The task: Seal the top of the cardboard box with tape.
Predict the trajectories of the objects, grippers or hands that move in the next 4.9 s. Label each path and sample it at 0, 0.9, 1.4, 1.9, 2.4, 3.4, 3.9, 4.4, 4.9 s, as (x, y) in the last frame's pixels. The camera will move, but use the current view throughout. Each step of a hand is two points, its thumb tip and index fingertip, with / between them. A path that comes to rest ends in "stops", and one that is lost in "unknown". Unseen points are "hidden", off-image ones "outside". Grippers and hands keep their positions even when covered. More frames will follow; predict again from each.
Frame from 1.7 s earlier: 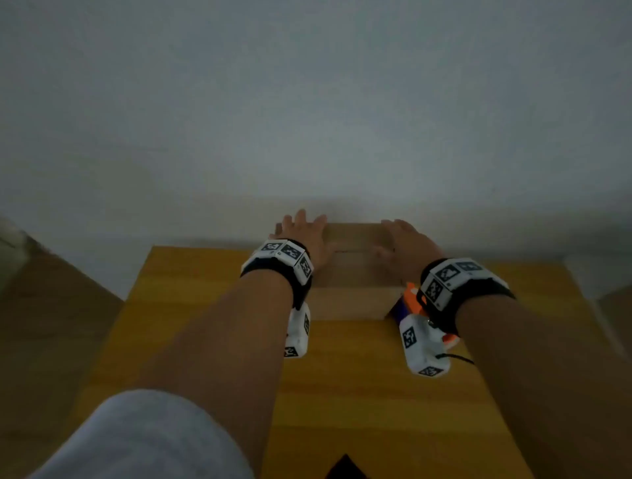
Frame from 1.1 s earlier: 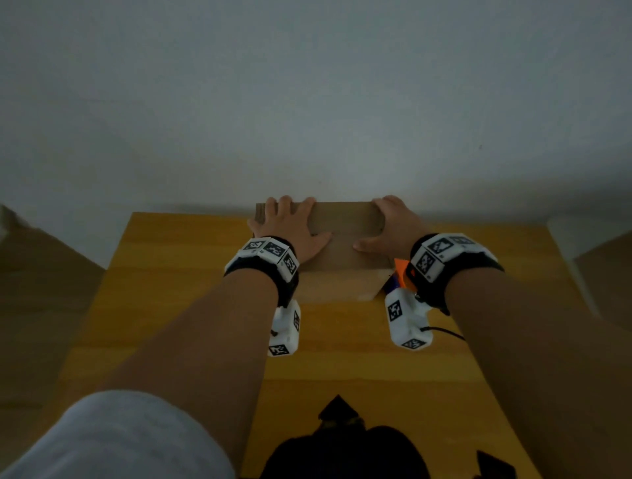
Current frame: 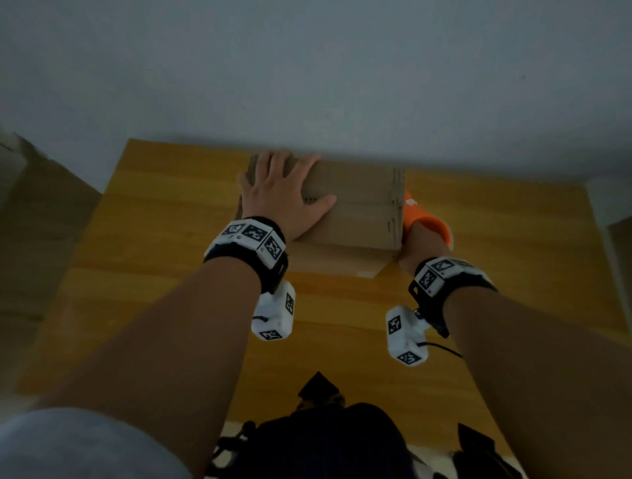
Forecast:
purple and orange tape dispenser: (423, 225) (455, 167) (399, 122) (366, 130) (337, 142) (334, 166) (313, 164) (333, 160) (325, 173)
left hand: (334, 194)/(314, 154) (358, 153)/(352, 117) (322, 80)/(337, 101) (292, 129)/(297, 128) (266, 153)/(269, 157) (224, 187)/(215, 195) (214, 184)/(200, 195) (215, 185)/(209, 203) (225, 191)/(226, 203)
right hand: (403, 247)/(403, 249) (482, 152)/(499, 194) (422, 72)/(466, 127) (373, 79)/(425, 131) (321, 184)/(350, 134) (348, 196)/(341, 162) (315, 193)/(312, 158) (347, 187)/(335, 152) (331, 201)/(322, 164)

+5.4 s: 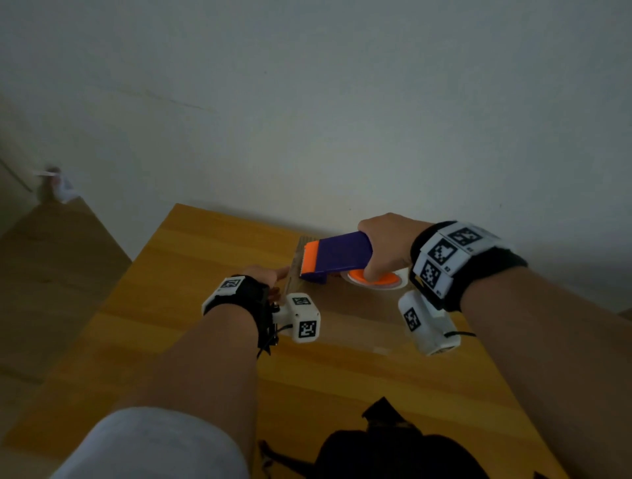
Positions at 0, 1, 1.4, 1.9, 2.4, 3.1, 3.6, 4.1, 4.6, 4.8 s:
brown cardboard box: (346, 298) (346, 298) (359, 302) (358, 299) (358, 300) (334, 288) (316, 282) stops
purple and orange tape dispenser: (348, 257) (368, 265) (405, 272) (433, 280) (426, 283) (400, 269) (383, 260) (392, 268) (422, 274) (431, 279)
left hand: (282, 275)/(279, 277) (310, 256)/(305, 257) (309, 254)/(304, 254) (308, 254)/(302, 253) (320, 257)/(301, 242) (305, 248)/(294, 222) (324, 248)/(326, 223) (337, 252)/(337, 230) stops
right hand: (363, 280)/(360, 251) (387, 291)/(377, 260) (429, 296)/(416, 267) (459, 299)/(450, 277) (445, 305)/(439, 278) (418, 296)/(411, 258) (395, 282)/(394, 252) (414, 294)/(406, 260) (445, 303)/(437, 266) (456, 309)/(448, 272)

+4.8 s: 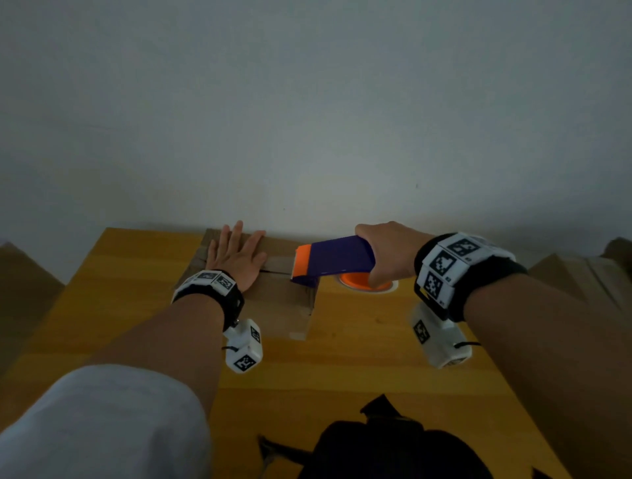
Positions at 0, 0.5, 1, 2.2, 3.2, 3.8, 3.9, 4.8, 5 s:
brown cardboard box: (255, 281) (254, 283) (247, 283) (244, 278) (250, 285) (237, 274) stops
purple and orange tape dispenser: (343, 261) (352, 269) (348, 273) (373, 282) (366, 289) (362, 295) (362, 295) (371, 300) (351, 297)
left hand: (263, 253)/(261, 229) (276, 257)/(261, 230) (265, 260)/(260, 230) (295, 264)/(291, 236) (332, 269)/(310, 237) (306, 268)/(306, 237) (307, 268)/(306, 236) (307, 264)/(305, 238) (287, 264)/(295, 234)
right hand: (368, 285)/(357, 252) (371, 289)/(364, 260) (360, 290)/(364, 265) (385, 305)/(387, 281) (364, 304)/(377, 288) (381, 327)/(379, 294) (381, 329)/(381, 295) (381, 322)/(387, 295) (362, 317)/(366, 292)

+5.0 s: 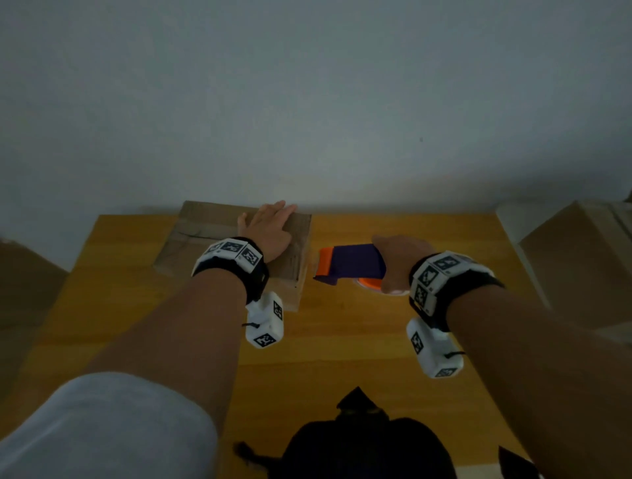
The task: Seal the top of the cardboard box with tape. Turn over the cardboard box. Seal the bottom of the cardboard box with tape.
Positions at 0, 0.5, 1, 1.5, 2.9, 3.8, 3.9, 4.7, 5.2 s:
brown cardboard box: (235, 253) (240, 253) (240, 252) (244, 253) (251, 255) (257, 275) (259, 283) (293, 295) (291, 293)
purple and orange tape dispenser: (357, 265) (343, 256) (338, 244) (361, 249) (345, 276) (345, 276) (345, 276) (345, 276) (352, 267)
left hand: (287, 235)/(293, 203) (294, 234)/(295, 201) (296, 234)/(297, 201) (253, 204)/(254, 183) (208, 237)/(196, 210) (234, 269)/(211, 259) (238, 286)/(211, 276) (265, 248)/(252, 226) (265, 245)/(252, 225)
right hand: (370, 284)/(373, 258) (354, 270)/(360, 256) (348, 265)/(358, 240) (364, 256)/(378, 255) (309, 220)/(313, 248) (318, 239)/(323, 253) (316, 243)/(325, 242) (353, 249)/(361, 266) (337, 293)/(348, 266)

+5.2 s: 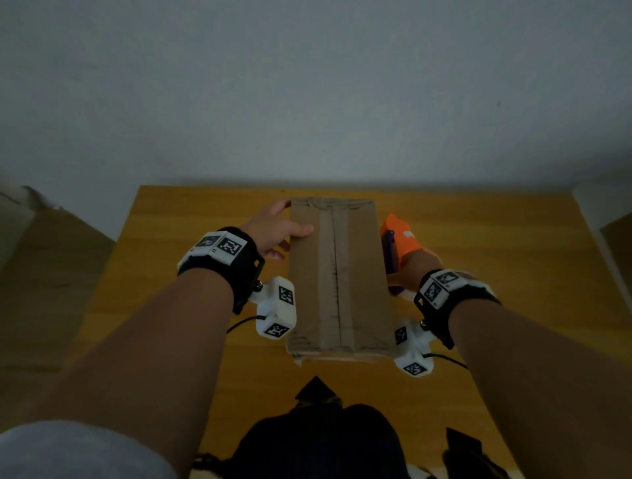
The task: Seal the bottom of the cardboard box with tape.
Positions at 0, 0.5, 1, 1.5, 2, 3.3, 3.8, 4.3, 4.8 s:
purple and orange tape dispenser: (403, 252) (416, 251) (425, 177) (407, 177) (389, 167) (437, 186) (434, 185) (429, 185) (426, 187)
left hand: (312, 225)/(295, 202) (317, 228)/(290, 191) (351, 158)/(354, 165) (346, 161)/(351, 166) (327, 166)/(329, 165) (295, 185)/(283, 195) (296, 194)/(295, 196) stops
right hand: (384, 279)/(396, 250) (433, 255)/(438, 269) (442, 155)/(452, 180) (422, 154)/(433, 177) (400, 196)/(412, 166) (439, 202)/(464, 176) (435, 202)/(461, 175) (431, 202)/(456, 175) (428, 205)/(453, 178)

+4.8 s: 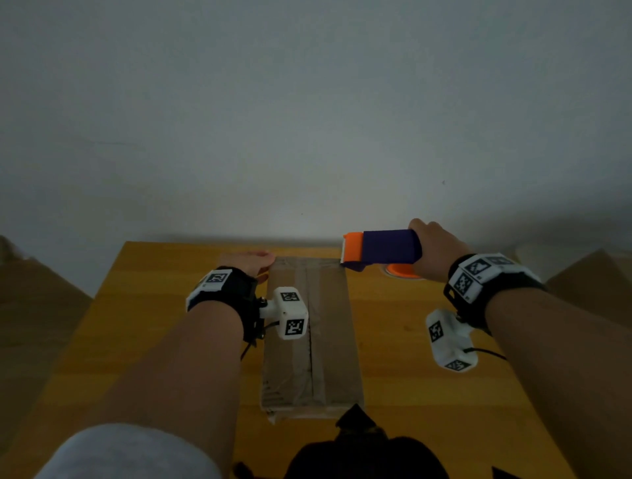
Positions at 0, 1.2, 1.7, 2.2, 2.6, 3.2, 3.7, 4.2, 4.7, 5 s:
brown cardboard box: (312, 336) (310, 339) (306, 340) (308, 339) (308, 340) (310, 341) (315, 345) (316, 345) (319, 349) (318, 350)
purple and orange tape dispenser: (386, 251) (386, 256) (399, 254) (383, 252) (382, 254) (385, 267) (382, 274) (381, 299) (370, 298) (370, 298)
left hand: (275, 257)/(276, 257) (328, 261)/(332, 257) (328, 262)/(332, 259) (329, 262)/(333, 257) (329, 262)/(333, 259) (328, 262)/(333, 261) (327, 264)/(336, 261) (323, 263)/(340, 260) (326, 266)/(331, 262) (326, 267)/(328, 263)
right hand: (389, 266)/(408, 244) (388, 270)/(408, 248) (414, 262)/(421, 243) (392, 262)/(395, 236) (403, 264)/(404, 246) (414, 285)/(413, 264) (374, 299)/(405, 284) (393, 309)/(402, 317) (338, 265)/(342, 270) (334, 265)/(333, 266)

